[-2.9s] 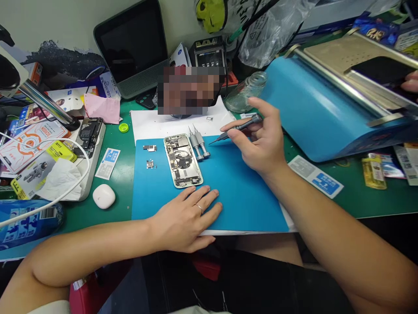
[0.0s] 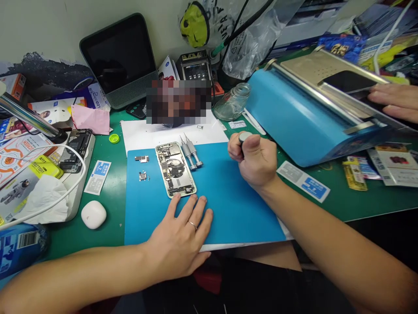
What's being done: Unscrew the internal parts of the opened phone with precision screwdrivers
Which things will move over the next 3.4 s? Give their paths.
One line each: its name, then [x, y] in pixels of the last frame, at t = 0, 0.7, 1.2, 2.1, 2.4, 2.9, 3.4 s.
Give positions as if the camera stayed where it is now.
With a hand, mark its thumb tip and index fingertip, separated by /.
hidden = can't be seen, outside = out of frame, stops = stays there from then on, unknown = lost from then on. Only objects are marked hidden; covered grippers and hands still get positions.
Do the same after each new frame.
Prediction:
dark grey precision screwdriver: [242, 141] [227, 142] [209, 167] [190, 180] [185, 179] stops
right hand: [256, 136]/[235, 158] [216, 149]/[210, 131] [195, 181]/[235, 133] [186, 190]/[198, 166] [179, 188]/[183, 169] [178, 189]/[178, 171] [180, 188]/[181, 172]

